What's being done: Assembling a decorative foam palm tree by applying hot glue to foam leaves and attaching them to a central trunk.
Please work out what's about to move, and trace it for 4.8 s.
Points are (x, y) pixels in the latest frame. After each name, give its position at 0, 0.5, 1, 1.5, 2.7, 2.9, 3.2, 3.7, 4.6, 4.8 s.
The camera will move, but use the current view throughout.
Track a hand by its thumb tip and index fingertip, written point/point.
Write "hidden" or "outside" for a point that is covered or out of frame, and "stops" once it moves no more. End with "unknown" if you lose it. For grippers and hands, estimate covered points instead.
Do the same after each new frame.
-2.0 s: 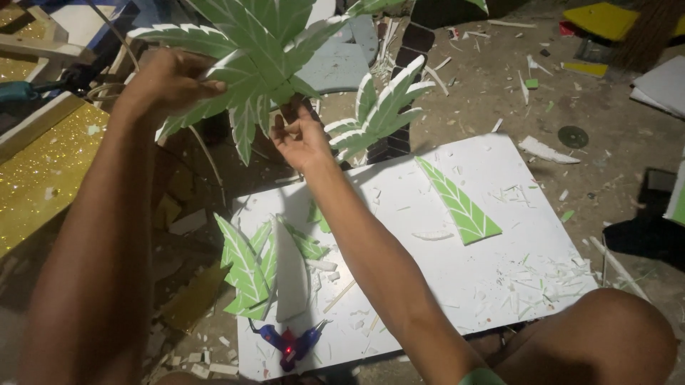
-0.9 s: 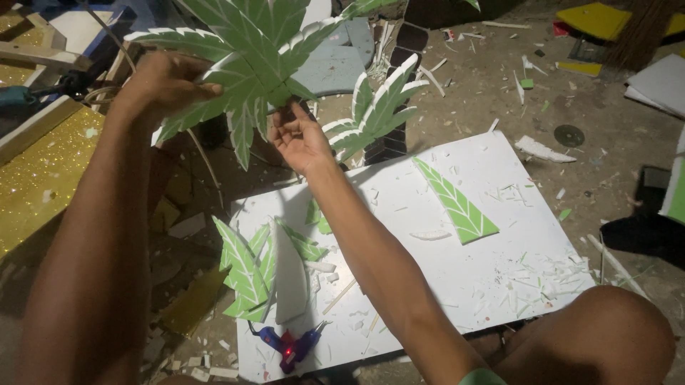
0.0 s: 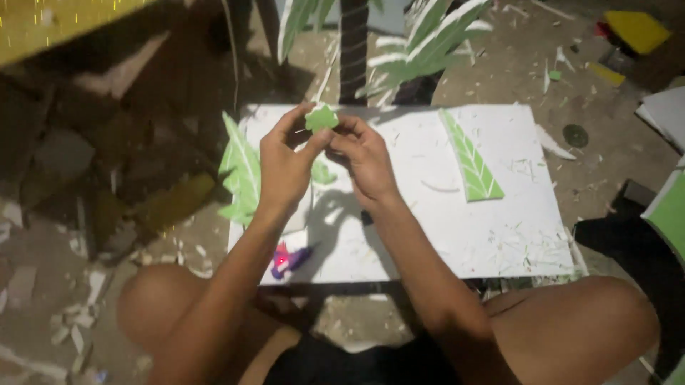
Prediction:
small green scalloped foam piece: (321, 118) (224, 162) (196, 164) (219, 166) (298, 175) (298, 175) (299, 175) (300, 176) (287, 165) (275, 160)
blue hot glue gun: (287, 260) (259, 254) (284, 261) (313, 235) (345, 195) (345, 196) (346, 196) (344, 199) (349, 198) (374, 201)
left hand: (331, 133)/(315, 104) (221, 168)/(216, 156) (194, 173)/(185, 163) (218, 168)/(212, 166) (287, 182)/(294, 162) (286, 181)/(294, 162) (287, 182)/(295, 161) (290, 181)/(298, 158) (276, 173)/(278, 148) (264, 168)/(265, 145)
right hand: (324, 135)/(331, 121) (270, 263)/(282, 269) (275, 250)/(268, 250) (303, 260)/(301, 240) (349, 196)/(344, 205) (347, 197)/(340, 204) (349, 196)/(344, 207) (352, 197)/(349, 212) (354, 198)/(346, 210) (384, 202)/(372, 203)

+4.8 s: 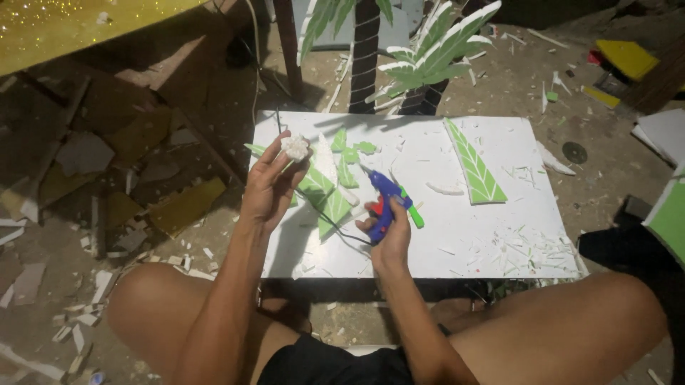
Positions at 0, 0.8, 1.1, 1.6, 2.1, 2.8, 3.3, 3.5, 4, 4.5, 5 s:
small green scalloped foam piece: (295, 148) (327, 163) (308, 152) (330, 163) (322, 157) (326, 166) (345, 171) (347, 160) (369, 149) (483, 41) (386, 24)
blue hot glue gun: (386, 197) (381, 186) (372, 203) (381, 200) (391, 196) (413, 209) stops
left hand: (286, 154)/(287, 133) (318, 172)/(320, 149) (299, 160)/(304, 136) (319, 170)/(327, 144) (313, 160)/(311, 136) (316, 162)/(322, 162) (345, 167)/(336, 170) (363, 174)/(335, 155) (362, 180)/(348, 157) (315, 200)/(314, 200) outside
right hand: (396, 198)/(383, 200) (388, 190)/(378, 205) (366, 212)/(375, 198) (381, 191)/(379, 179) (386, 202)/(390, 195) (497, 174)/(497, 192) (353, 176)/(358, 171) (356, 166)/(360, 162) (373, 158)/(380, 154) (482, 53)/(494, 49) (396, 35)/(398, 25)

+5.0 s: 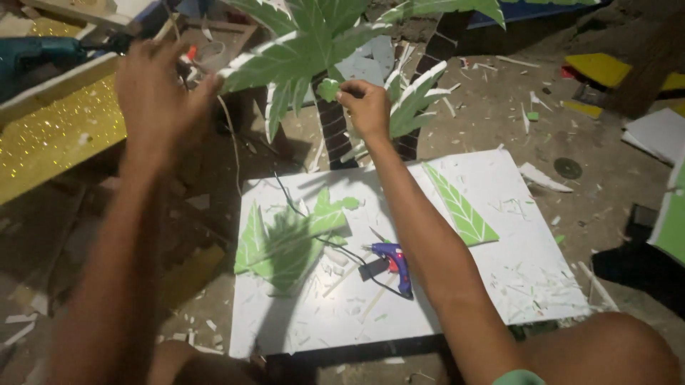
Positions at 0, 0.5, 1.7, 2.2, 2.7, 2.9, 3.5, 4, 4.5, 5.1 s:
small green scalloped foam piece: (329, 90) (330, 85) (311, 106) (251, 88) (325, 153) (326, 153) (297, 131) (323, 107) (322, 95) (324, 113)
left hand: (216, 79)/(190, 42) (271, 68)/(258, 53) (307, 114)/(298, 111) (255, 99)/(240, 100) (321, 160)/(312, 149) (322, 163)/(316, 149) (294, 138)/(284, 138) (320, 119)/(311, 119) (255, 56)/(215, 41) (256, 79)/(258, 65)
right hand: (340, 97)/(340, 87) (340, 94)/(340, 88) (401, 122)/(393, 128) (465, 180)/(462, 177) (340, 143)/(333, 130) (336, 151)/(334, 141) (395, 174)/(384, 182) (329, 119)/(327, 119) (327, 109)/(324, 107) (332, 122)/(333, 116)

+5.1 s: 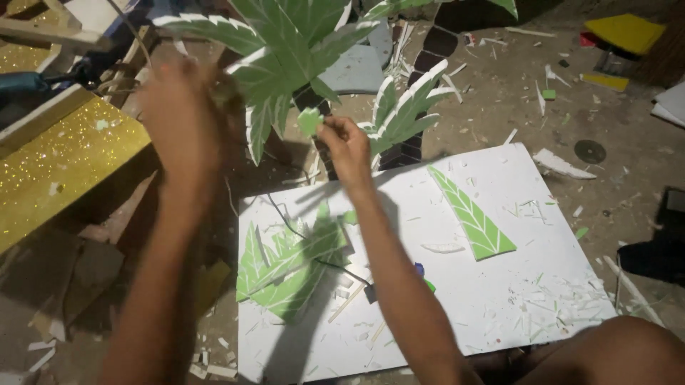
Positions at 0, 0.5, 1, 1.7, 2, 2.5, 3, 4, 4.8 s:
small green scalloped foam piece: (309, 122) (302, 125) (309, 115) (313, 99) (311, 96) (302, 91) (301, 86) (302, 89) (293, 78)
left hand: (223, 101)/(221, 85) (297, 135)/(288, 127) (306, 129)/(300, 123) (248, 66)/(191, 51) (264, 74)/(237, 46) (247, 71)/(229, 50) (245, 72)/(234, 58) (245, 71)/(236, 61) (235, 79)/(201, 66)
right hand: (319, 132)/(321, 123) (345, 107)/(348, 95) (314, 129)/(314, 127) (319, 112)/(317, 109) (316, 109)/(316, 103) (308, 100)/(304, 100) (309, 100)/(308, 99) (306, 96)/(308, 75) (339, 105)/(355, 71)

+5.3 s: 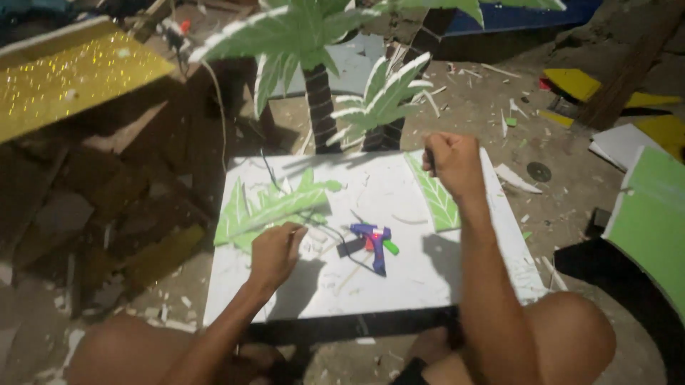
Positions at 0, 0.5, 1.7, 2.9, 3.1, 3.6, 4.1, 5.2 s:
long green foam leaf: (278, 211) (278, 211) (278, 211) (278, 211) (278, 211) (278, 211) (278, 211) (346, 193)
broad green foam leaf: (248, 238) (248, 238) (248, 238) (248, 238) (248, 238) (248, 238) (248, 238) (292, 212)
left hand: (306, 230)/(301, 231) (309, 89)/(290, 92) (316, 56)/(289, 58) (334, 170)/(336, 148) (343, 165)/(337, 159) (349, 175)/(341, 184) (327, 184)/(319, 168) (313, 201)/(322, 184)
right hand: (430, 143)/(426, 157) (444, 186)/(445, 173) (456, 184)/(453, 171) (423, 176)/(421, 174) (419, 171)/(424, 187) (410, 191)/(407, 175) (408, 192)/(409, 177) (377, 195)/(376, 180)

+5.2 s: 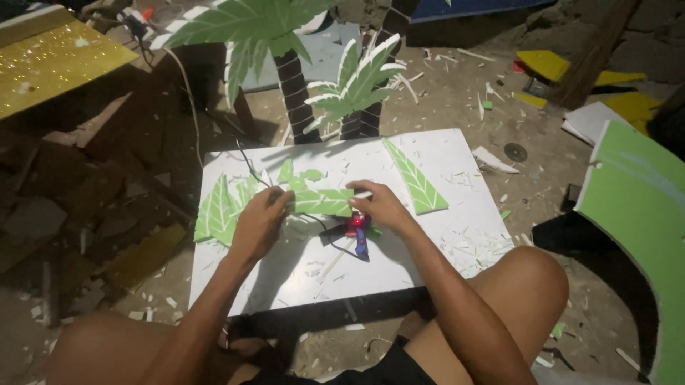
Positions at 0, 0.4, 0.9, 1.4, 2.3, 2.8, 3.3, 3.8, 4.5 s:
small green scalloped foam piece: (280, 45) (280, 45) (280, 45) (280, 45) (279, 5) (253, 66) (201, 193) (234, 216) (287, 226)
foam palm tree: (326, 70) (326, 70) (326, 70) (326, 70) (324, 51) (347, 28) (360, 159) (349, 178) (395, 184)
long green foam leaf: (316, 202) (348, 168) (331, 180) stops
broad green foam leaf: (271, 216) (278, 214) (271, 230) (266, 242) (266, 242) (266, 242) (266, 242) hidden hidden
left hand: (284, 211)/(293, 193) (275, 202)/(266, 197) (267, 199)/(265, 199) (281, 155)/(274, 143) (281, 88)/(282, 87) (289, 32)/(284, 32) (355, 189)/(352, 183) (368, 224)/(354, 218) (405, 238)/(407, 240)
right hand: (350, 202)/(348, 187) (390, 184)/(394, 175) (376, 197)/(375, 193) (387, 148)/(388, 141) (363, 93)/(364, 94) outside/(438, 15) unknown

